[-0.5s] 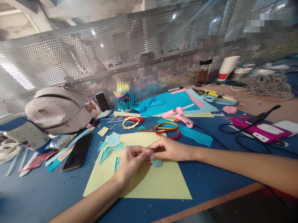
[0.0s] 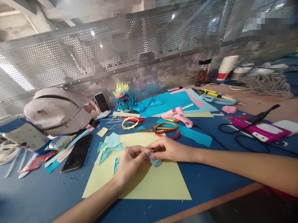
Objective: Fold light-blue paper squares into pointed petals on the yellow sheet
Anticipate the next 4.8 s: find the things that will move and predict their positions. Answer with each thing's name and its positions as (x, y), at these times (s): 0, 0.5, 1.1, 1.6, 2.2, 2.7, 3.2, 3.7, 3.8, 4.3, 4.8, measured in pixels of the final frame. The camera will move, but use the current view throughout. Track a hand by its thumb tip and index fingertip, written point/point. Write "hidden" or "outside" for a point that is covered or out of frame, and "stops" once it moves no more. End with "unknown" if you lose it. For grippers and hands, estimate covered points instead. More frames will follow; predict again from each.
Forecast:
light-blue folded paper square: (155, 160) (153, 157) (153, 158) (154, 160) (151, 155) (147, 149) (150, 153) (149, 153) (150, 154) stops
left hand: (154, 149)/(154, 156) (149, 147)/(150, 149) (151, 149)/(148, 156) (151, 149)/(148, 157) (145, 144)/(142, 153) (146, 146)/(143, 149) (149, 155)/(151, 144) (151, 153)/(150, 145) (151, 150)/(149, 149) (150, 150)/(147, 157) (148, 148)/(145, 156)
right hand: (149, 158)/(145, 158) (148, 156)/(150, 157) (148, 155)/(151, 158) (147, 157)/(152, 158) (147, 152)/(154, 154) (148, 146)/(153, 150) (148, 153)/(151, 151) (148, 153)/(151, 152) (148, 155)/(150, 153) (149, 156)/(153, 155) (147, 154)/(153, 154)

